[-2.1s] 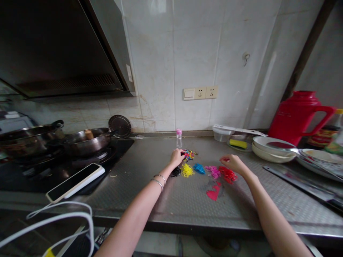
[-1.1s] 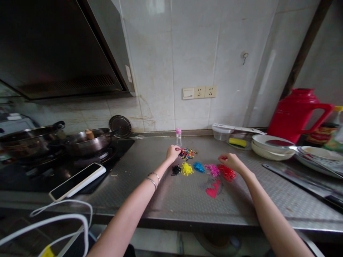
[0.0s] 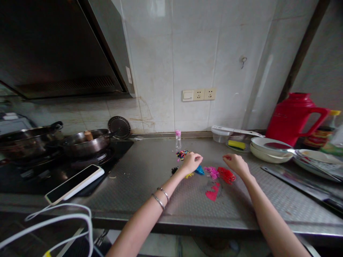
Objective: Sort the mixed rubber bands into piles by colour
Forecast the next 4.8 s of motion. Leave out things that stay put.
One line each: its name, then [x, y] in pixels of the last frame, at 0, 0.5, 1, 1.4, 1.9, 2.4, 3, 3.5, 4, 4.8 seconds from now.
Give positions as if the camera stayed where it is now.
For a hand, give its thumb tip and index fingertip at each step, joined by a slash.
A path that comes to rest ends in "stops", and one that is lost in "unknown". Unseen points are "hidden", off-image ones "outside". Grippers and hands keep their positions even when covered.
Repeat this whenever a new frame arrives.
left hand: [202, 158]/[203, 159] [161, 155]/[163, 157] [161, 158]/[163, 158] [161, 160]/[163, 160] [161, 161]/[164, 160] [161, 161]/[164, 160] [161, 161]/[164, 161] [174, 169]/[174, 161] [179, 176]/[181, 168] [172, 170]/[175, 168]
right hand: [225, 159]/[224, 159] [215, 160]/[213, 159] [201, 156]/[197, 154] [197, 155]/[195, 155] [197, 154]/[195, 155] [198, 153]/[195, 152] [181, 164]/[177, 163] [183, 161]/[180, 160] [189, 161]/[185, 159] [192, 161]/[188, 158]

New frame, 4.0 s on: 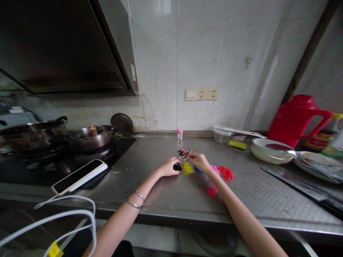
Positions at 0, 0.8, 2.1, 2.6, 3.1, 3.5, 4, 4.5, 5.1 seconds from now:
left hand: [179, 173]/[182, 166] [173, 167]/[176, 166] [184, 156]/[184, 158] [210, 167]/[210, 166] [172, 152]/[174, 153] [164, 154]/[166, 155] stops
right hand: [190, 159]/[187, 157] [193, 159]/[189, 157] [212, 151]/[210, 148] [213, 151]/[210, 149] [210, 155]/[206, 152] [225, 174]/[218, 169] [226, 171]/[222, 171] [204, 157]/[199, 156] [195, 155]/[191, 151]

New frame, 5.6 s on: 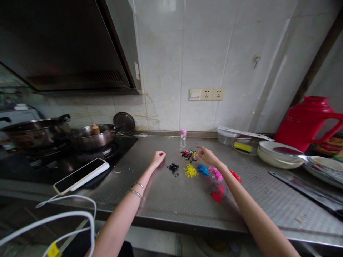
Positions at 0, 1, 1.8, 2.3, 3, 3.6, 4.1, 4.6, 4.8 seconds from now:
left hand: [165, 154]/[167, 156] [184, 158]/[184, 156] [185, 158]/[186, 159] [183, 156]/[185, 159] [182, 153]/[183, 154] stops
right hand: [201, 155]/[196, 148] [201, 157]/[196, 155] [203, 159]/[196, 157] [202, 159]/[196, 157] [193, 159]/[189, 159] [191, 159]/[188, 160] [198, 163]/[194, 163] [217, 169]/[213, 169] [221, 172]/[216, 171]

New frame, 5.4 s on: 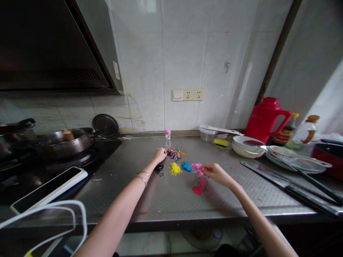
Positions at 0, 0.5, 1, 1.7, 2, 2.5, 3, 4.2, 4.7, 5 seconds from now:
left hand: [166, 154]/[167, 155] [166, 154]/[167, 155] [173, 167]/[173, 166] [149, 164]/[151, 164] [149, 164]/[151, 164] [149, 165]/[151, 165] [149, 165]/[151, 165] [176, 160]/[175, 160] [175, 158]/[175, 159] [163, 160]/[164, 161]
right hand: [203, 171]/[199, 172] [203, 172]/[199, 173] [197, 170]/[193, 171] [183, 159]/[178, 156] [182, 158]/[178, 155] [180, 157]/[176, 152] [164, 166]/[157, 159] [182, 156]/[180, 152] stops

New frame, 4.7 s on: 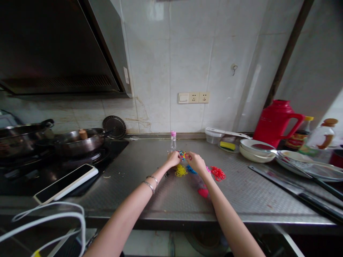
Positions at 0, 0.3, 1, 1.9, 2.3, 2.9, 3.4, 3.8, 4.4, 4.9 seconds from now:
left hand: [181, 159]/[181, 161] [168, 160]/[169, 162] [161, 154]/[162, 155] [159, 154]/[160, 155] [163, 156]/[164, 157] [177, 156]/[177, 155] [175, 156]/[176, 157] [175, 155]/[175, 156] [173, 156]/[174, 157] [172, 154]/[174, 155]
right hand: [188, 158]/[186, 154] [188, 158]/[186, 155] [188, 159]/[186, 156] [189, 156]/[185, 153] [193, 162]/[188, 160] [195, 156]/[190, 154] [195, 156]/[191, 154] [197, 156]/[193, 154] stops

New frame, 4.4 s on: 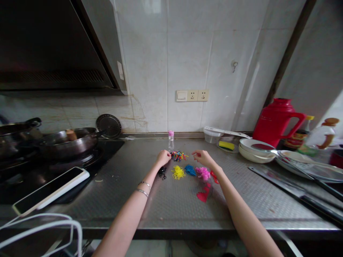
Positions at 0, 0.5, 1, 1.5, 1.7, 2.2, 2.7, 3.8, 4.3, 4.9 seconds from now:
black rubber band: [171, 156] [170, 155] [163, 163] [164, 151] [165, 151] hidden hidden hidden hidden hidden
left hand: [170, 157]/[171, 158] [170, 155]/[171, 156] [161, 162]/[161, 162] [164, 151]/[163, 154] [164, 150]/[163, 153] [165, 150]/[165, 154] [165, 151]/[164, 155] [170, 156]/[170, 157] [171, 158]/[172, 158] [171, 158]/[172, 159]
right hand: [196, 157]/[192, 155] [197, 157]/[192, 155] [196, 157]/[192, 156] [182, 160]/[182, 159] [182, 159]/[181, 158] [182, 158]/[181, 159] [182, 155]/[181, 156] [204, 156]/[202, 157] [186, 158]/[183, 154] [195, 157]/[191, 154]

